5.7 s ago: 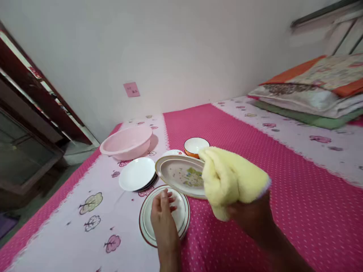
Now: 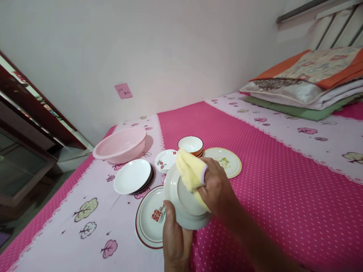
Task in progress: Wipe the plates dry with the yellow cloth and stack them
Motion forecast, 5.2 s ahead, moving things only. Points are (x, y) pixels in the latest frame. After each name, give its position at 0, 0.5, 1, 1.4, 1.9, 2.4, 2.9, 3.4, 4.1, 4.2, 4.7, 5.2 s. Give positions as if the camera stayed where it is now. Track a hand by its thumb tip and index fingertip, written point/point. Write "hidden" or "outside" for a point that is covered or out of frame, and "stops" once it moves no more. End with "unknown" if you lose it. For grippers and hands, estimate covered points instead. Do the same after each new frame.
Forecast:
yellow cloth: (191, 172) (173, 202) (175, 190) (192, 176) (182, 206) (174, 220) (183, 209) (174, 202) (200, 181) (194, 182) (167, 221) (187, 174)
yellow-rimmed floral plate: (189, 196) (163, 191) (190, 195) (176, 193) (169, 194) (167, 196) (164, 195) (190, 191) (176, 193) (172, 193) (177, 192) (185, 196)
left hand: (167, 196)/(175, 183) (140, 205)/(155, 189) (170, 197)/(174, 184) (152, 202)/(160, 187) (141, 202)/(154, 186) (140, 205)/(160, 188) (135, 205)/(149, 186) (168, 202)/(175, 187) (145, 206)/(154, 187) (140, 206)/(149, 187) (149, 210)/(167, 197) (160, 200)/(169, 183)
right hand: (198, 180)/(190, 166) (173, 211)/(164, 207) (182, 198)/(165, 185) (195, 183)/(187, 167) (189, 210)/(176, 210) (175, 227)/(169, 229) (184, 214)/(181, 221) (177, 209)/(168, 197) (209, 185)/(201, 180) (208, 190)/(195, 186) (169, 233)/(160, 228) (199, 177)/(188, 166)

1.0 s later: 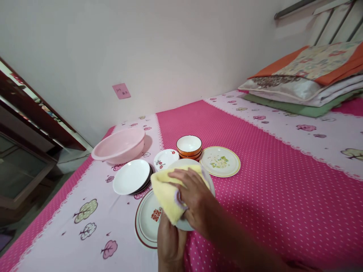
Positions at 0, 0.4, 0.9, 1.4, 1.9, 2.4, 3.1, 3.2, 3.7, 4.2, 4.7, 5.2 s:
yellow cloth: (172, 190) (190, 176) (181, 206) (172, 220) (181, 209) (172, 202) (199, 180) (192, 182) (166, 221) (185, 174) (162, 217) (156, 222)
yellow-rimmed floral plate: (188, 194) (175, 193) (168, 194) (166, 195) (163, 195) (189, 190) (174, 193) (170, 193) (176, 192) (184, 195) (162, 195) (150, 200)
left hand: (169, 197)/(172, 184) (151, 202)/(159, 187) (140, 202)/(153, 186) (139, 205)/(159, 188) (134, 205)/(148, 186) (166, 201)/(174, 187) (144, 206)/(153, 187) (139, 207)/(148, 187) (148, 210)/(166, 197) (158, 200)/(168, 183) (134, 211)/(146, 192) (125, 212)/(144, 190)
right hand: (180, 198)/(163, 186) (194, 183)/(185, 167) (187, 210)/(174, 210) (173, 227)/(168, 230) (182, 213)/(179, 221) (175, 209)/(166, 197) (207, 184)/(200, 179) (206, 189)/(193, 185) (167, 233)/(159, 228) (197, 176)/(186, 165) (165, 231)/(154, 220) (161, 229)/(147, 212)

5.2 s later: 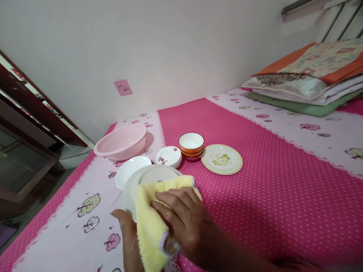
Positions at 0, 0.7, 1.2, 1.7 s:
yellow cloth: (160, 215) (217, 169) (214, 166) (165, 199)
yellow-rimmed floral plate: (153, 195) (182, 177) (186, 191) (192, 190)
left hand: (129, 206)/(147, 185) (162, 188)/(160, 178) (157, 190)/(170, 179) (161, 198)/(174, 187)
right hand: (165, 222)/(151, 205) (204, 165)/(200, 154) (204, 165)/(202, 158) (169, 213)/(155, 190)

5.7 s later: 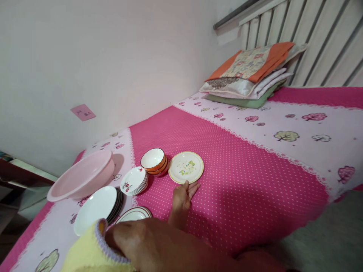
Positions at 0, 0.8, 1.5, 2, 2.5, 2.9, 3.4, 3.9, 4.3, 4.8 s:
yellow cloth: (94, 251) (90, 257) (93, 257) (100, 262) (158, 194) (158, 208) (155, 214) (156, 215) (159, 211) (167, 182)
red-rimmed plate with red emblem: (134, 221) (134, 221) (134, 221) (134, 221) (134, 221) (134, 221) outside outside outside (123, 228)
right hand: outside/(102, 269) outside outside/(102, 269) (121, 271)/(109, 253) (161, 193)/(150, 185) (160, 203)/(155, 204) (155, 212)/(150, 213) (154, 213)/(150, 213) (159, 207)/(153, 204) (160, 176)/(167, 173)

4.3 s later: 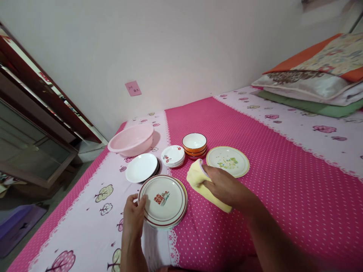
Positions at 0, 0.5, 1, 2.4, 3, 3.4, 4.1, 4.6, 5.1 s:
yellow cloth: (203, 182) (224, 158) (223, 156) (178, 182) (192, 173) (171, 203) (197, 166) (169, 208) (189, 169)
red-rimmed plate with red emblem: (162, 199) (182, 182) (179, 182) (184, 187) (167, 184) (174, 184) (170, 185) (165, 185) (187, 190)
left hand: (145, 193)/(142, 195) (172, 186)/(174, 180) (162, 181)/(171, 171) (162, 182)/(172, 171) (152, 182)/(165, 170) (155, 190)/(165, 181) (153, 181)/(165, 169) (150, 186)/(167, 180) (165, 180)/(178, 169)
right hand: (204, 179)/(197, 175) (221, 151)/(224, 152) (224, 154)/(229, 143) (173, 203)/(163, 187) (198, 190)/(180, 177) (178, 219)/(156, 209) (200, 177)/(185, 166) (177, 223)/(155, 213) (188, 182)/(175, 169)

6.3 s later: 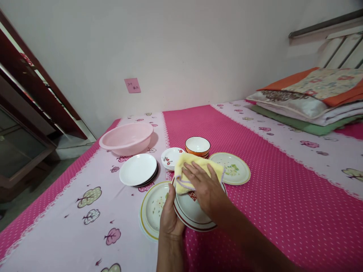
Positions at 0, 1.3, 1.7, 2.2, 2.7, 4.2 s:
yellow cloth: (196, 172) (194, 175) (195, 182) (176, 202) (197, 185) (194, 176)
red-rimmed plate with red emblem: (200, 199) (201, 199) (178, 190) (170, 191) (173, 176) (189, 192)
left hand: (172, 184)/(186, 176) (170, 184)/(182, 173) (149, 186)/(163, 172) (139, 188)/(165, 176) (160, 186)/(161, 172) (181, 193)/(177, 179)
right hand: (197, 186)/(181, 170) (192, 191)/(177, 174) (198, 200)/(177, 185) (170, 214)/(160, 199) (194, 192)/(189, 186) (195, 195)/(185, 172)

